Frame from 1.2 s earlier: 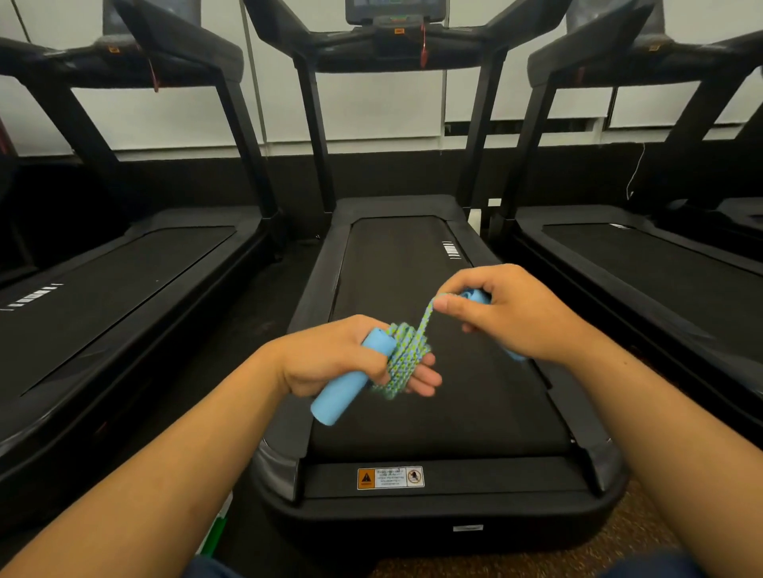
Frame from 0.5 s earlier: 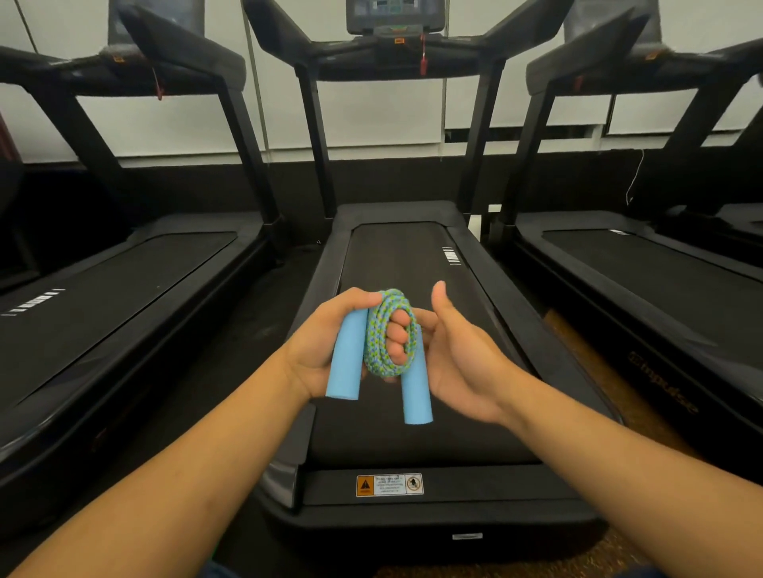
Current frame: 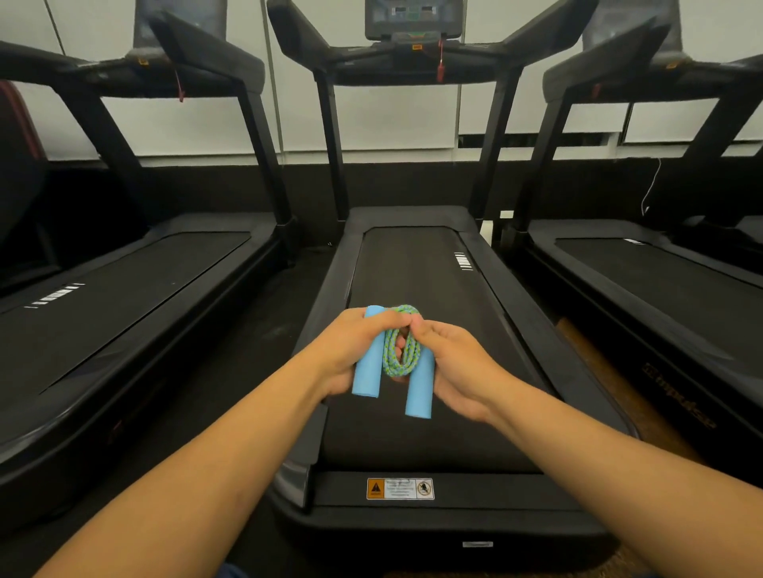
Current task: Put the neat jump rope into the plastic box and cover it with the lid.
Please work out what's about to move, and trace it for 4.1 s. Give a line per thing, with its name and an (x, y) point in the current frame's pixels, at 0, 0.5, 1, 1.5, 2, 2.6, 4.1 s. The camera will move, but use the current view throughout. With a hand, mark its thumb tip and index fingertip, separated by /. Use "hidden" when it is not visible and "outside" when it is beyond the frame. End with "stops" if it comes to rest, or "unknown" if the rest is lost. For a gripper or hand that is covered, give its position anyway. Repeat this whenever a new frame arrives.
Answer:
green jump rope with blue handles: (397, 355) (279, 374) (197, 440) (179, 514) (171, 539) (180, 542) (179, 538)
clear plastic box lid: hidden hidden hidden (88, 523) (88, 523) (88, 523) (101, 494)
left hand: (414, 319)/(413, 330) (295, 333)/(296, 350) (216, 410)/(213, 421) (191, 493)/(190, 500) (184, 517)/(180, 529) (167, 531)/(167, 539) (60, 501)/(73, 493)
right hand: (409, 317)/(389, 337) (299, 337)/(285, 350) (219, 410)/(212, 423) (192, 490)/(185, 501) (191, 502)/(180, 514) (205, 505)/(196, 504) (195, 474)/(188, 493)

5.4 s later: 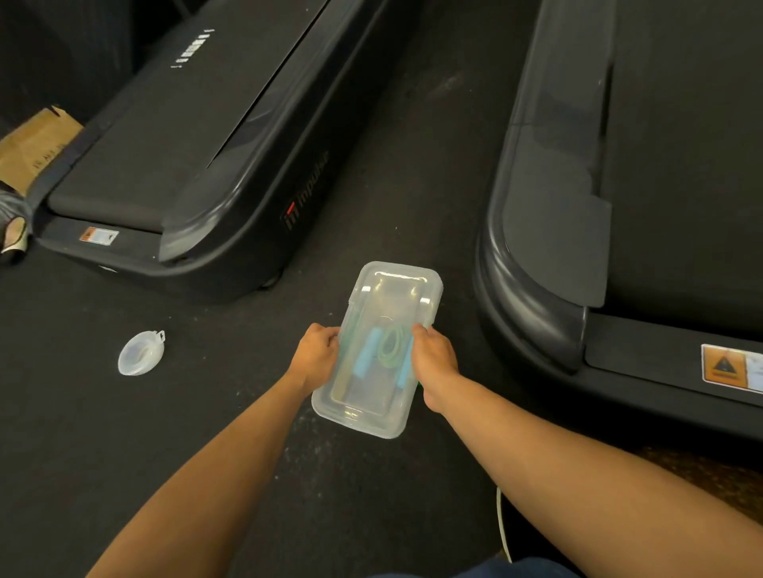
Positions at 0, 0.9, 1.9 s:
left hand: (332, 334)/(347, 334) (342, 343)/(353, 341) (353, 312)/(335, 290)
right hand: (415, 325)/(405, 327) (414, 353)/(416, 352) (404, 313)/(412, 307)

